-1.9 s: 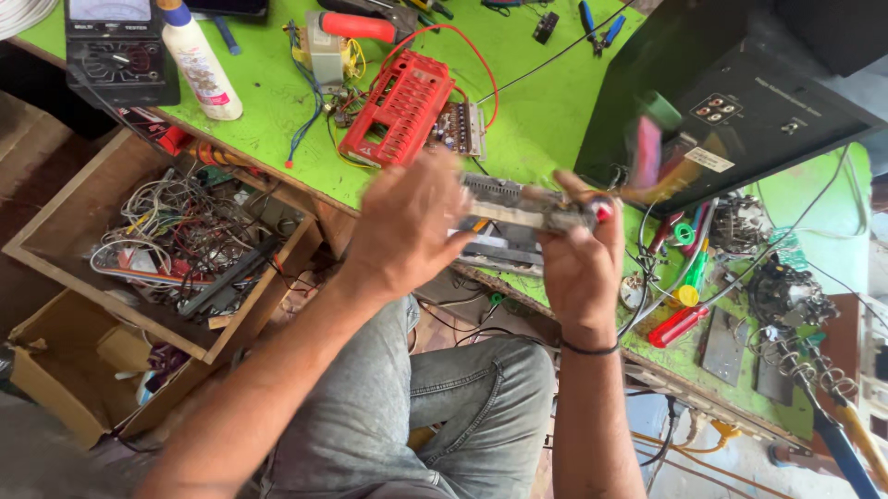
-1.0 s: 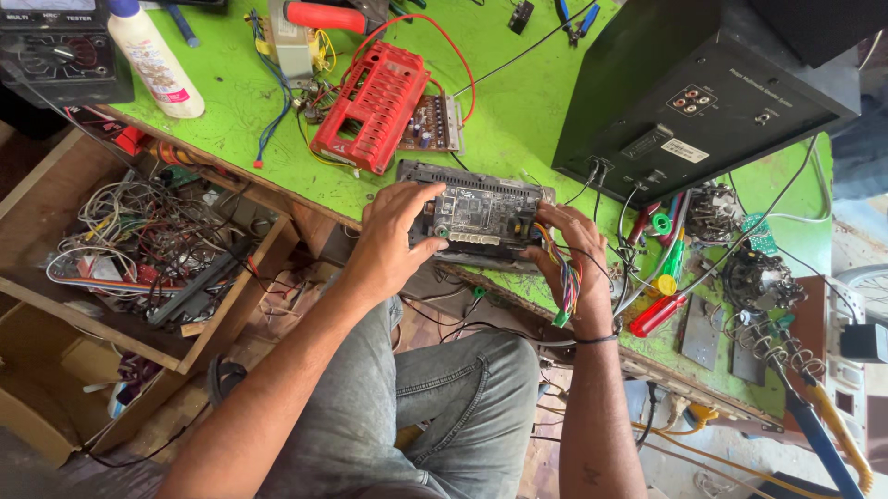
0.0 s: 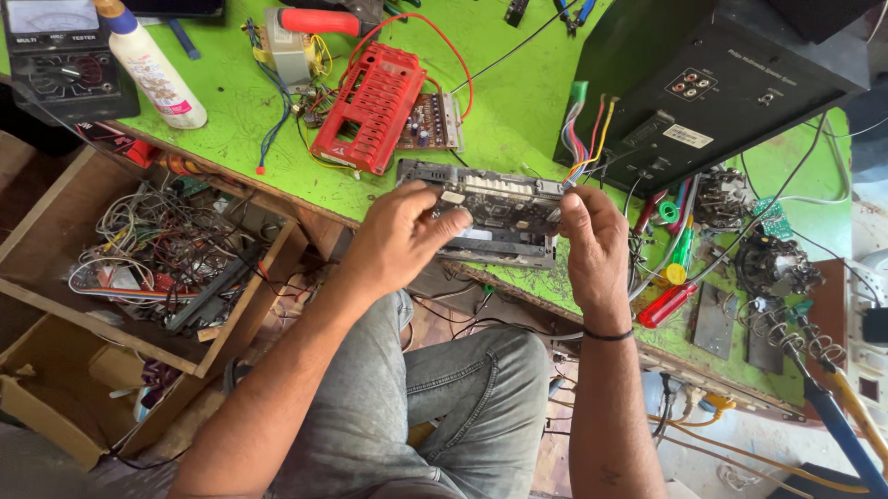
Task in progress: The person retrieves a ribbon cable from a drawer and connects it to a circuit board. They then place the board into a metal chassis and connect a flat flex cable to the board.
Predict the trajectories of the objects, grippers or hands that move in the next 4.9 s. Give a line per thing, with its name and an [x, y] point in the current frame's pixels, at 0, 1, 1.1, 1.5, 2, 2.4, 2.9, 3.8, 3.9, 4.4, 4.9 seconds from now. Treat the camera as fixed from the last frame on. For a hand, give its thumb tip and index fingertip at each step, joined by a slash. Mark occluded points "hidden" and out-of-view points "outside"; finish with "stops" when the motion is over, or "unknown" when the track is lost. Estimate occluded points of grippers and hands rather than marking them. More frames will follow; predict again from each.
black circuit board with coloured wire harness: [497, 202] [452, 180] [447, 168] [441, 166] [440, 168] [438, 171] [444, 169] [430, 172] [431, 174] [436, 173] [430, 186]
left hand: [466, 220]/[436, 229] [433, 204]/[440, 204] [428, 187]/[436, 185] [429, 190]/[429, 183] [434, 188]/[429, 173] [435, 186]/[430, 178] [442, 182]/[436, 175] [429, 193]/[368, 130] [416, 214]/[369, 140] [422, 206]/[425, 151] [421, 221]/[410, 182]
right hand: [570, 198]/[560, 196] [530, 207]/[541, 169] [533, 193]/[548, 157] [475, 208]/[482, 197] [464, 223]/[462, 214] [483, 216]/[483, 203] [452, 222]/[467, 222] [477, 218]/[488, 194] [472, 210]/[480, 200] [452, 222]/[462, 226] [451, 232]/[466, 238]

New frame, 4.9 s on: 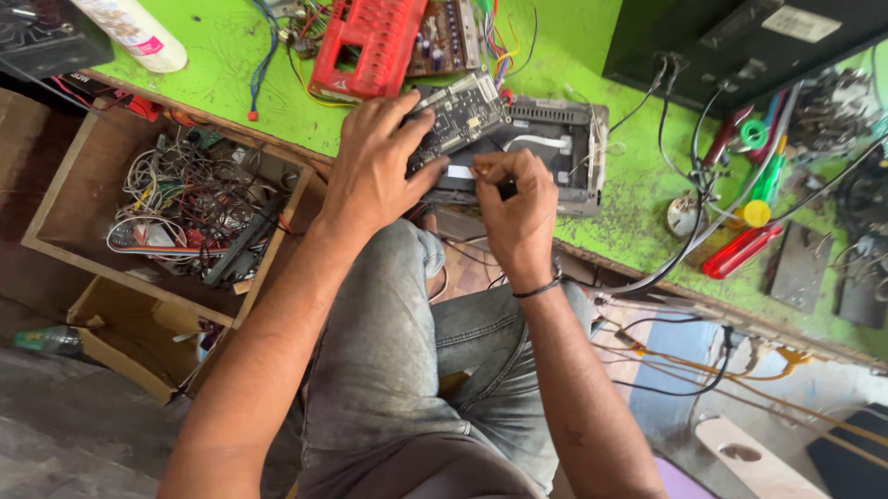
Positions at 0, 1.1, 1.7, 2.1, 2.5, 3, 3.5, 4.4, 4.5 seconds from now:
orange flat flex cable: [479, 168] [469, 176] [469, 156] [463, 161] [455, 162] stops
left hand: [443, 161]/[427, 114] [442, 152]/[435, 140] [437, 154]/[433, 138] [439, 152]/[434, 136] [435, 160]/[441, 148] stops
right hand: [478, 173]/[496, 179] [478, 178]/[479, 173] [469, 166]/[484, 163] [460, 175]/[469, 165] [453, 176]/[464, 174] stops

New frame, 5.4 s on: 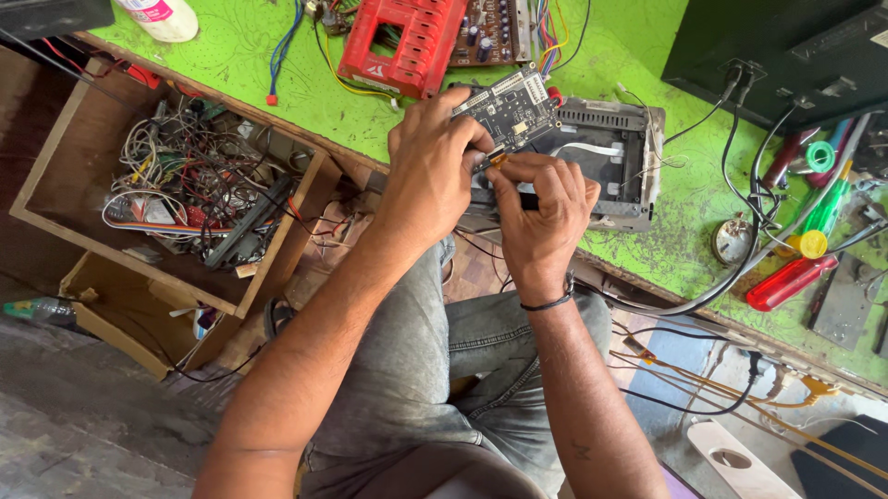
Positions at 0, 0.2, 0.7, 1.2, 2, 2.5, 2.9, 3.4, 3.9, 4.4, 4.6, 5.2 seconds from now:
black circuit board with coloured wire harness: [502, 115] [502, 115] [509, 110] [509, 108] [516, 102] [513, 108] [510, 108] [513, 109] [508, 110] [511, 108] stops
orange flat flex cable: [497, 159] [498, 159] hidden hidden [524, 147] [534, 151] hidden hidden hidden [525, 150] [516, 157] [516, 157]
left hand: [473, 159]/[483, 145] [475, 159]/[485, 145] [476, 155]/[492, 140] [527, 142]/[496, 148] [511, 146]/[501, 137] [492, 167]/[488, 125] [499, 166]/[487, 126] [506, 171]/[485, 114] [500, 170]/[493, 139] [498, 170]/[498, 139] [500, 169]/[499, 140] [493, 165]/[496, 138]
right hand: [492, 173]/[507, 176] [495, 173]/[506, 173] [514, 174]/[507, 152] [535, 155]/[546, 159] [535, 159]/[534, 138] [544, 139]/[539, 144] [571, 140]/[553, 123] [534, 155]/[536, 145] [536, 171]/[520, 141] [533, 162]/[533, 160] [525, 170]/[521, 165] [524, 170]/[521, 164]

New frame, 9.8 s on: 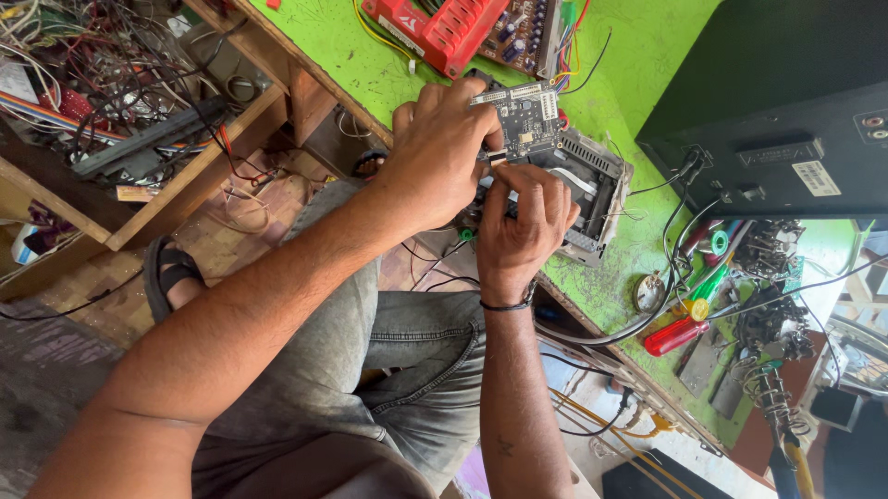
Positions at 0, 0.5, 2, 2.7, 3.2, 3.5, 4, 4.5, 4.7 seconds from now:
right hand: [499, 176]/[501, 174] [499, 175]/[500, 171] [502, 174]/[502, 169] [505, 170]/[505, 156] [512, 169]/[522, 159] [510, 167]/[517, 166] [502, 170]/[513, 154] stops

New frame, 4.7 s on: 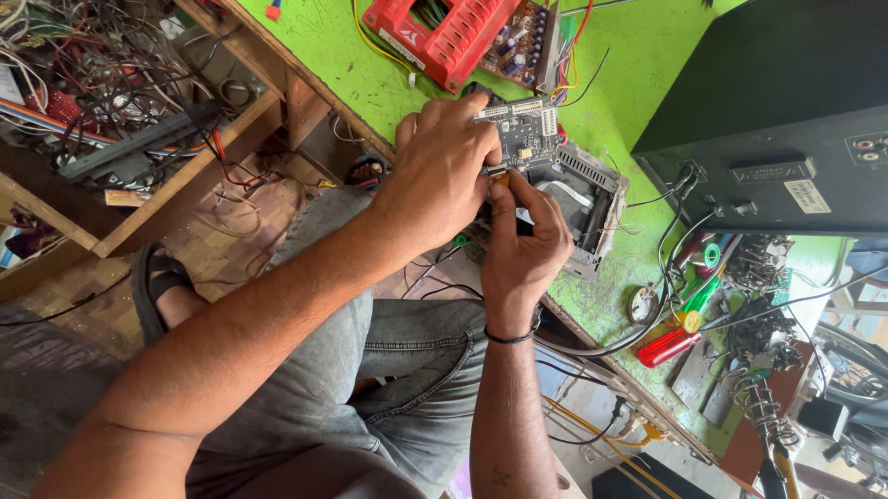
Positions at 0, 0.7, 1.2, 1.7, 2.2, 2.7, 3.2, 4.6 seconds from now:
right hand: [498, 186]/[513, 172] [497, 190]/[511, 179] [497, 193]/[509, 182] [493, 193]/[508, 184] [494, 193]/[506, 180] [498, 193]/[509, 176] [502, 186]/[511, 171] [522, 194]/[510, 166]

